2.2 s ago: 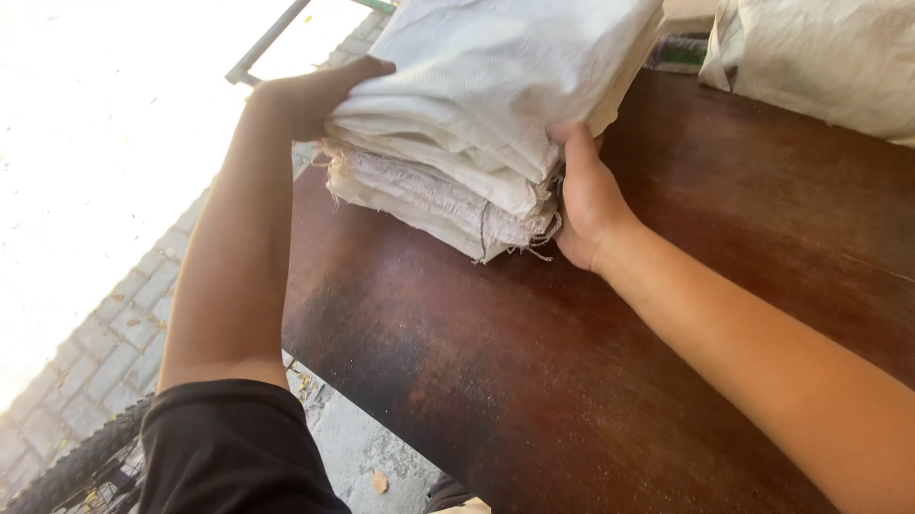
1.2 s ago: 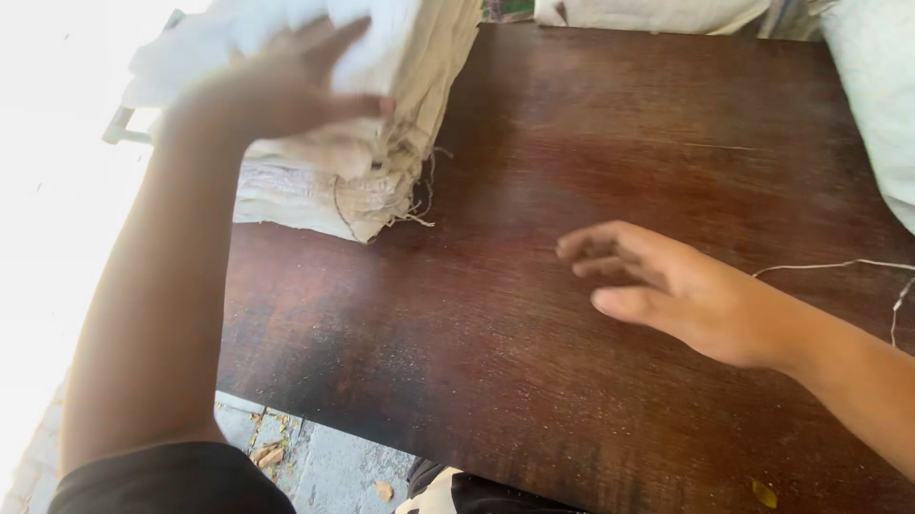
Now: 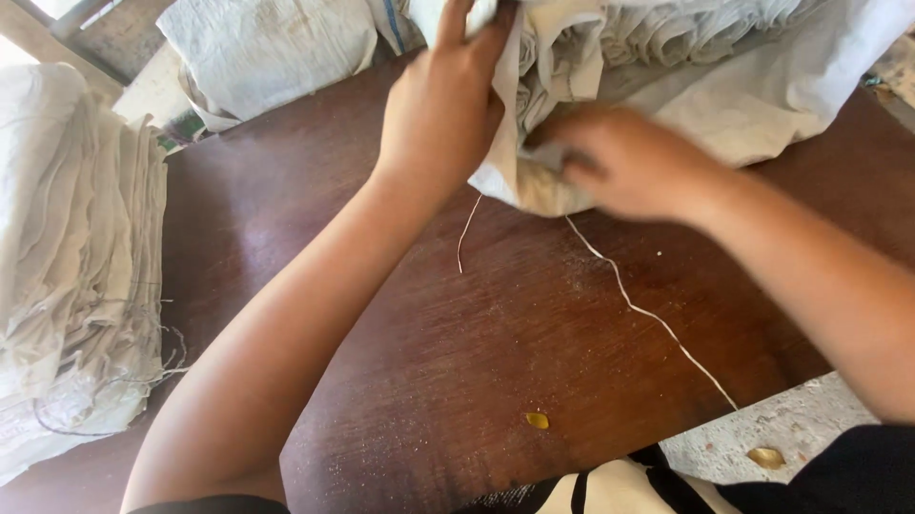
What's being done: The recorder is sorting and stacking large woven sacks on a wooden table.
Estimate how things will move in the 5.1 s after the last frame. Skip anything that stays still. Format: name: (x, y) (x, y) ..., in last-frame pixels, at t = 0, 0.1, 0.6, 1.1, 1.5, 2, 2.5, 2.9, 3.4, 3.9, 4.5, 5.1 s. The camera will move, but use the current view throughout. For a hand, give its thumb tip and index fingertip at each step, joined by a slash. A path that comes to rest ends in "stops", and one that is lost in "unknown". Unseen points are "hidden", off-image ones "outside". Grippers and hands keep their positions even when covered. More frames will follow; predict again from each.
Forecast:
white woven sack with dark blue print: hidden hidden (637, 89) (426, 181) (346, 285) (343, 259) (372, 233) (376, 229) (385, 217) (375, 179) (370, 259) (383, 255)
large woven bag of rolled sacks: (665, 86) (655, 100) (610, 127) (508, 124) stops
left hand: (472, 92)/(496, 25) (474, 71)/(492, 5) (507, 96)/(558, 9) (322, 161)/(354, 110) (247, 258)/(286, 225) (239, 292)/(282, 274) (197, 282)/(234, 263) (188, 286)/(221, 267) (180, 279)/(178, 246) (195, 200)/(166, 185) outside/(187, 392) (310, 365)/(274, 260)
right hand: (556, 168)/(539, 161) (574, 79)/(549, 36) (642, 79)/(644, 51) (411, 197)/(381, 95) (333, 326)/(305, 228) (369, 254)/(331, 215) (446, 174)/(412, 131) (467, 169)/(463, 108) (490, 138)/(482, 75) (477, 91)/(492, 78) (554, 185)/(543, 186) (455, 299)/(402, 211)

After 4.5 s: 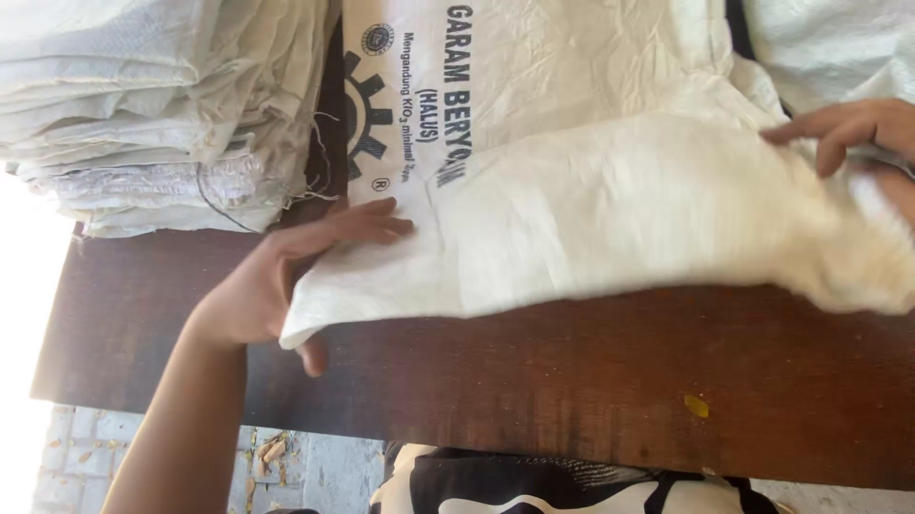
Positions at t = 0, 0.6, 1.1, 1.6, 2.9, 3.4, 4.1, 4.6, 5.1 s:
white woven sack with dark blue print: (572, 157) (565, 160) (561, 147) (558, 134) stops
plain off-white woven sack: hidden hidden hidden hidden hidden hidden (770, 16) (512, 77) (470, 37)
large woven bag of rolled sacks: (836, 50) (836, 50) (836, 50) (836, 50) outside outside (861, 18) stops
left hand: (340, 354)/(387, 220) (460, 244)/(456, 118) (461, 220)/(449, 90) (538, 187)/(540, 83) (909, 60)/outside (895, 73)/outside (791, 120)/(795, 39) (430, 37)/outside (425, 40)/outside
right hand: (819, 157)/(803, 153) (646, 240)/(621, 117) (642, 213)/(619, 87) (893, 190)/(853, 183) unknown

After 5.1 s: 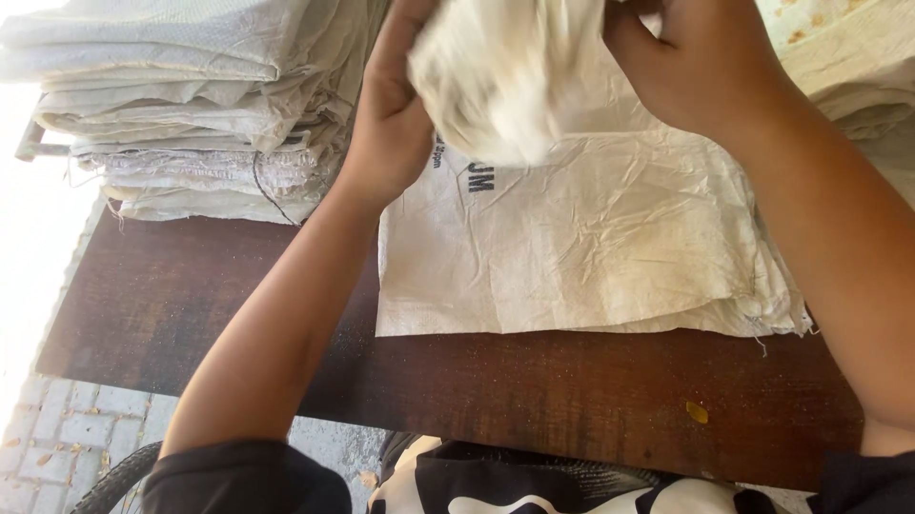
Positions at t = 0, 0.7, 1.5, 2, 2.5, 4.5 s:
plain off-white woven sack: (508, 71) (506, 120) (588, 128) (556, 132) (557, 151) (591, 157)
left hand: (470, 71)/(456, 12) (525, 252)/(493, 118) (521, 284)/(526, 221) (510, 248)/(518, 218) (551, 308)/(570, 261) (493, 14)/outside
right hand: (610, 22)/outside (551, 223)/(542, 115) (713, 66)/(719, 57) (694, 61)/(680, 32) (746, 15)/(720, 35) (629, 400)/(620, 307)

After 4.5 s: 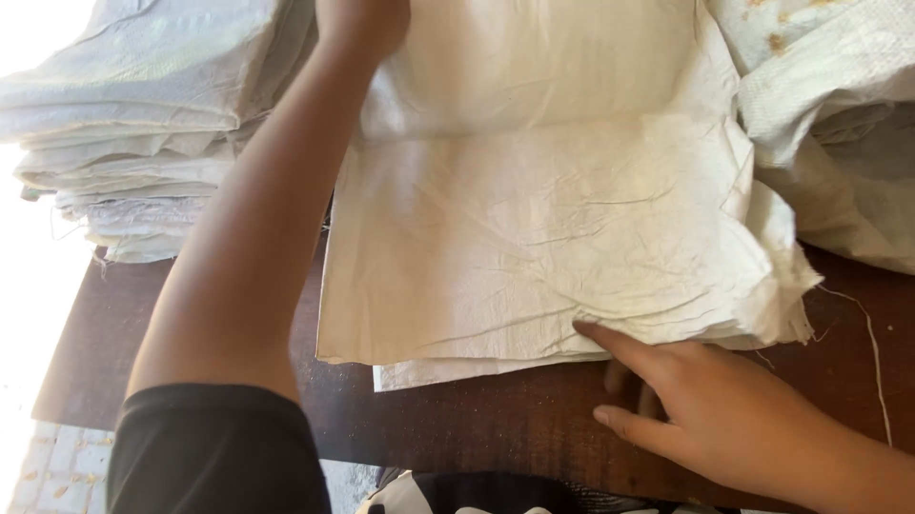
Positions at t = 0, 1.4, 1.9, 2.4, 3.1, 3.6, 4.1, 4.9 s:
white woven sack with dark blue print: (486, 371) (486, 371) (486, 371) hidden hidden hidden (538, 103) (543, 115)
plain off-white woven sack: (550, 171) (552, 178) (549, 193) (568, 193) (572, 193) (545, 205) hidden hidden
left hand: (450, 38)/outside (469, 250)/(479, 192) (344, 247)/(338, 211) (372, 259)/(379, 221) (367, 313)/(397, 262) (340, 346)/(352, 332) (262, 62)/(264, 39) (521, 222)/(529, 87)
right hand: (592, 410)/(585, 317) (785, 129)/(757, 98) (736, 185)/(764, 128) (784, 200)/(774, 154) (787, 222)/(755, 183) unknown

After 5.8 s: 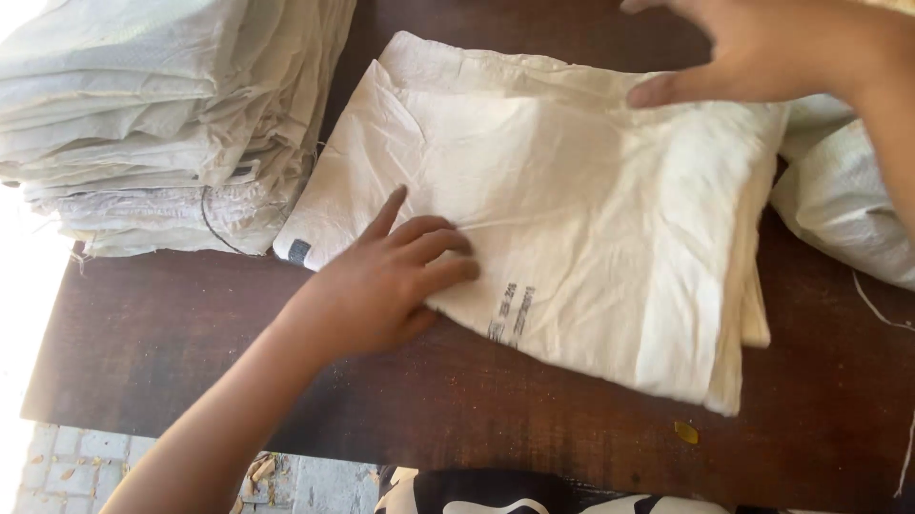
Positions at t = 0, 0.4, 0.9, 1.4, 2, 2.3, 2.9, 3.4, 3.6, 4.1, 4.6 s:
white woven sack with dark blue print: (558, 214) (576, 205) (616, 151) (526, 164) (543, 159) (527, 161) (538, 178) (561, 194) (566, 194) (567, 184) (569, 185)
left hand: (444, 300)/(482, 271) (501, 320)/(574, 188) (453, 152)/(455, 90) (446, 278)/(430, 150) (464, 266)/(470, 172) (431, 268)/(484, 199) (469, 318)/(515, 237) (504, 190)/(499, 106) (489, 104)/(473, 31) (481, 80)/(464, 14) (490, 167)/(465, 94)

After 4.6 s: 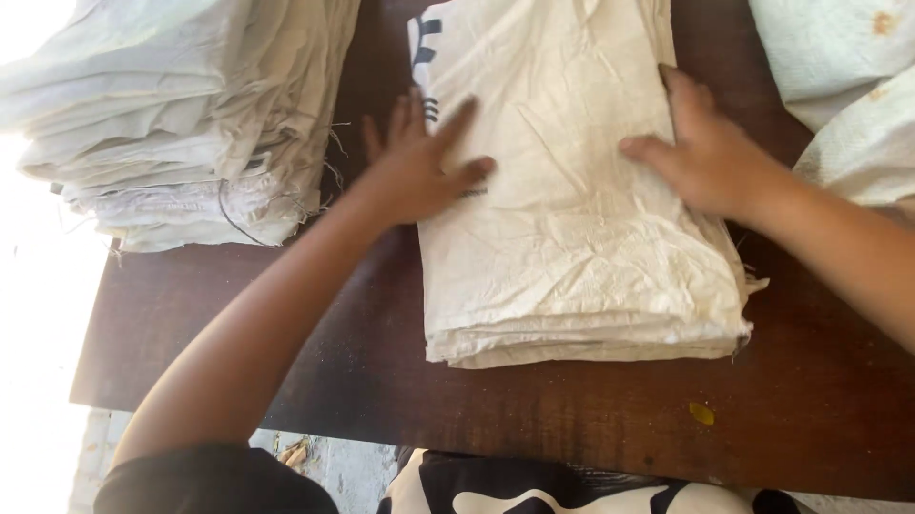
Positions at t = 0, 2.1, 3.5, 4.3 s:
white woven sack with dark blue print: (565, 178) (240, 42) outside outside
large woven bag of rolled sacks: (844, 93) (844, 93) (844, 93) outside
right hand: (627, 139)/(666, 72) outside outside (869, 200)/(846, 119)

